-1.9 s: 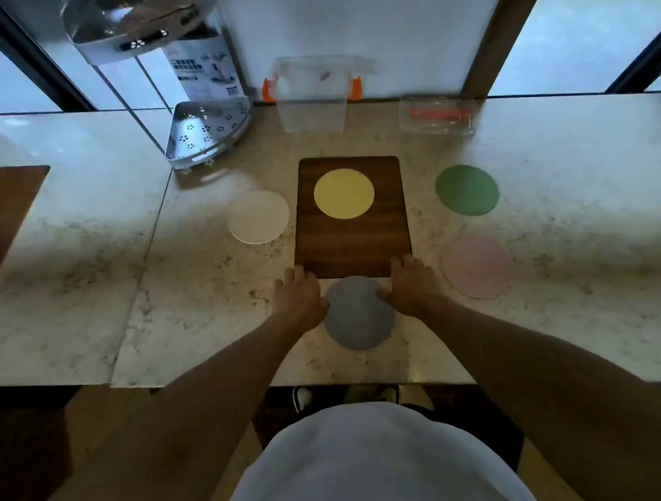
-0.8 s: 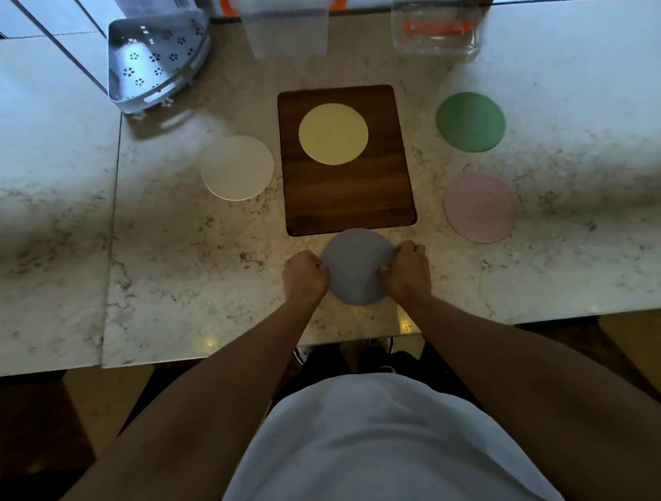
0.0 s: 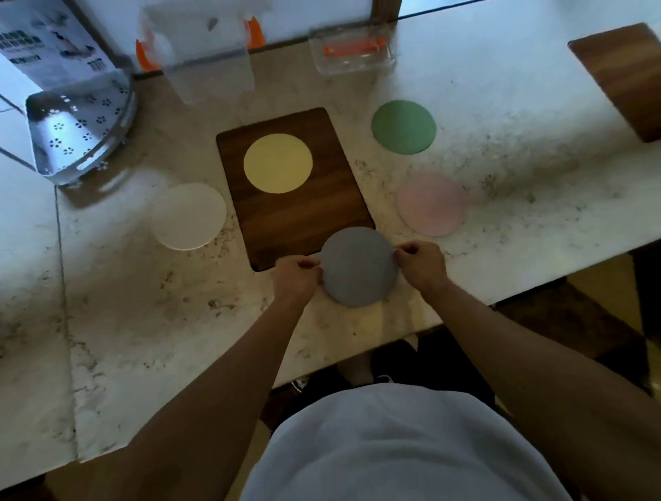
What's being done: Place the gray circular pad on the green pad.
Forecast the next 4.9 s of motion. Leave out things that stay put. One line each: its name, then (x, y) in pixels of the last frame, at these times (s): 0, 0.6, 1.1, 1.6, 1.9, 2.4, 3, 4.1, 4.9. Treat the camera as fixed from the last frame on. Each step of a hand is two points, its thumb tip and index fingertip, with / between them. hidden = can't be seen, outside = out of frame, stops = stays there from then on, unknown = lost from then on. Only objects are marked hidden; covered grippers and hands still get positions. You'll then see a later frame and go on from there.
gray circular pad: (358, 267) (425, 209) (435, 199) (433, 198) (434, 199) (434, 199) (428, 144) (407, 118) (406, 119)
left hand: (323, 266)/(324, 265) (390, 213)/(386, 212) (403, 206)/(404, 203) (401, 203)/(397, 204) (399, 203)/(397, 206) (400, 203)/(395, 205) (398, 147)/(393, 146) (378, 126)/(376, 119) (380, 121)/(373, 123)
right hand: (398, 250)/(395, 254) (455, 193)/(452, 194) (460, 182)/(458, 185) (461, 182)/(458, 185) (461, 179)/(458, 184) (458, 184)/(465, 197) (451, 133)/(449, 133) (432, 106)/(431, 109) (432, 110)/(434, 121)

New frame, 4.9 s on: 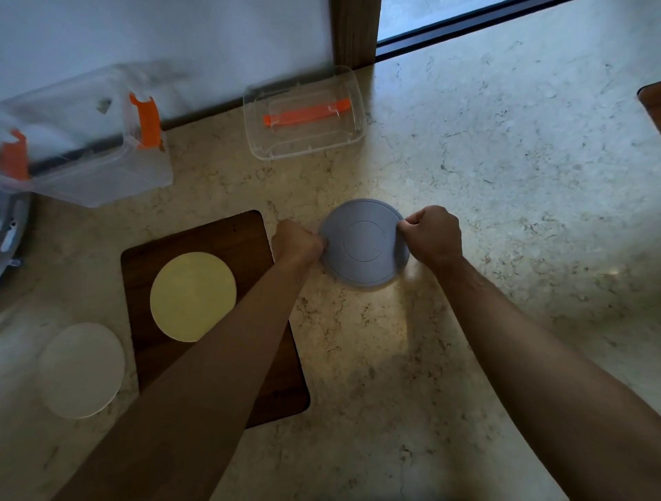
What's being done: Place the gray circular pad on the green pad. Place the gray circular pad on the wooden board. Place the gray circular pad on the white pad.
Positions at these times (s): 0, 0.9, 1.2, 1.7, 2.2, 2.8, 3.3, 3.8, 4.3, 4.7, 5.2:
gray circular pad: (364, 242) (284, 274) (206, 307) (178, 302) (182, 299) (182, 300) (183, 300) (184, 303) (93, 356) (65, 375) (71, 376)
left hand: (328, 241)/(319, 241) (242, 286)/(237, 280) (164, 319)/(159, 315) (143, 315)/(138, 311) (150, 310)/(143, 308) (138, 310)/(138, 316) (145, 309)/(134, 319) (147, 316)/(137, 312) (43, 383)/(40, 382) (20, 405)/(11, 404) (34, 401)/(17, 404)
right hand: (404, 225)/(407, 237) (326, 248)/(321, 252) (251, 272)/(247, 281) (215, 269)/(206, 277) (226, 270)/(216, 287) (224, 273)/(219, 286) (226, 272)/(221, 285) (217, 278)/(226, 284) (126, 320)/(125, 326) (97, 335)/(103, 341) (104, 338)/(119, 341)

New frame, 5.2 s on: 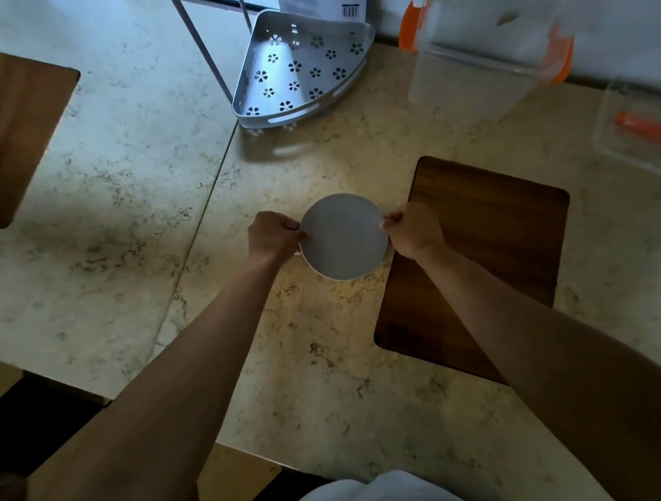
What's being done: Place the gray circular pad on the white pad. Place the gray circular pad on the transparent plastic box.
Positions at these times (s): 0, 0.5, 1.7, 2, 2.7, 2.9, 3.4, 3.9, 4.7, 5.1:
gray circular pad: (343, 236) (344, 237) (341, 236) (352, 247) (446, 244) (458, 214) (499, 60) outside (494, 16) (491, 20)
left hand: (306, 238)/(302, 232) (304, 237)/(303, 237) (309, 225)/(303, 230) (319, 232)/(313, 238) (416, 229)/(397, 224) (416, 200)/(406, 197) (443, 40)/(437, 31) outside outside outside
right hand: (383, 222)/(388, 231) (382, 217)/(390, 219) (377, 226)/(387, 233) (391, 239)/(395, 245) (501, 224)/(499, 238) (514, 196)/(518, 211) (579, 46)/(575, 73) outside (537, 17)/(543, 13) (542, 16)/(547, 15)

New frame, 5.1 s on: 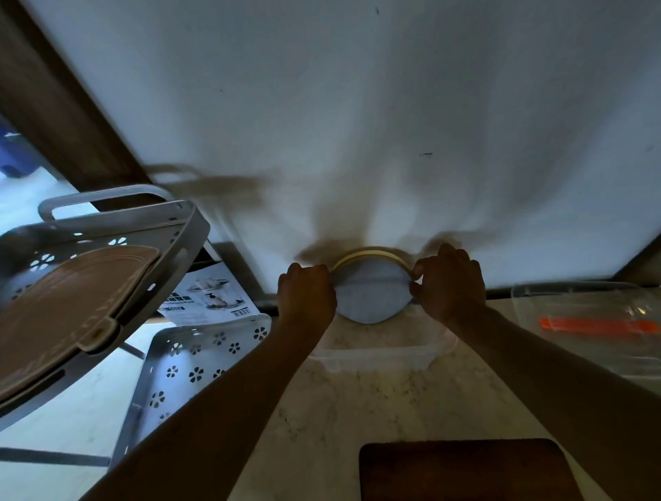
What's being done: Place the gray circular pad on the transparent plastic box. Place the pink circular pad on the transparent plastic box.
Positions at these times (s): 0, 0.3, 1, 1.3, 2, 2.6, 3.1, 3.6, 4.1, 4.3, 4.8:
pink lettered pad with hanging tab: (62, 315) (62, 315) (62, 315) (62, 315) (62, 315) (75, 302) (61, 308) (50, 248) (381, 411) (459, 404) (390, 313)
left hand: (327, 279)/(324, 282) (332, 274)/(324, 279) (340, 303)/(302, 269) (337, 365)/(278, 300) outside/(48, 449) outside outside/(11, 381) outside (180, 369)/(171, 212) (333, 377)/(344, 318) (336, 278)/(342, 266)
right hand: (414, 279)/(418, 273) (414, 274)/(422, 271) (385, 304)/(405, 255) (401, 328)/(426, 273) (201, 420)/(290, 294) (49, 346)/(98, 385) (32, 339)/(59, 342) outside unknown

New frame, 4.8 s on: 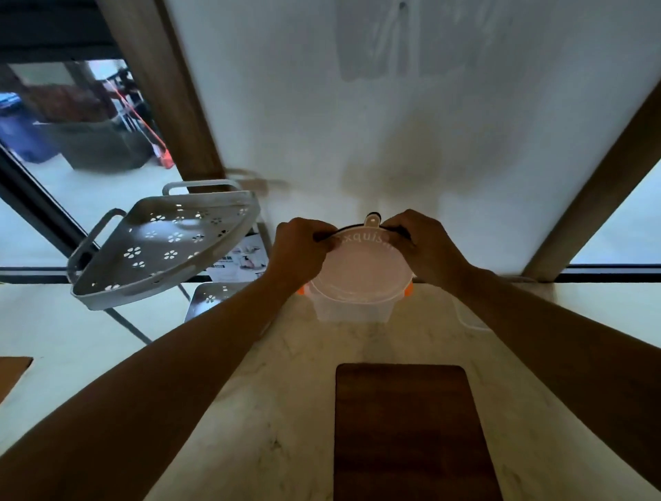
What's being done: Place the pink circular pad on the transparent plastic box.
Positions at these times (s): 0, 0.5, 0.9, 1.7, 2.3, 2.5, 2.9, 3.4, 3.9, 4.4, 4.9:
left hand: (334, 235)/(337, 230) (333, 231)/(335, 228) (334, 240)/(335, 239) (331, 247)/(330, 245) (336, 253)/(331, 246) (336, 255)/(330, 247) (334, 244)/(331, 243) (337, 253)/(334, 249) (334, 246)/(332, 245) stops
right hand: (384, 229)/(381, 230) (377, 235)/(373, 234) (372, 245)/(367, 240) (371, 243)/(365, 237) (373, 253)/(373, 245) (372, 253)/(373, 246) (372, 245)/(374, 241) (373, 256)/(376, 252) (371, 250)/(375, 250) stops

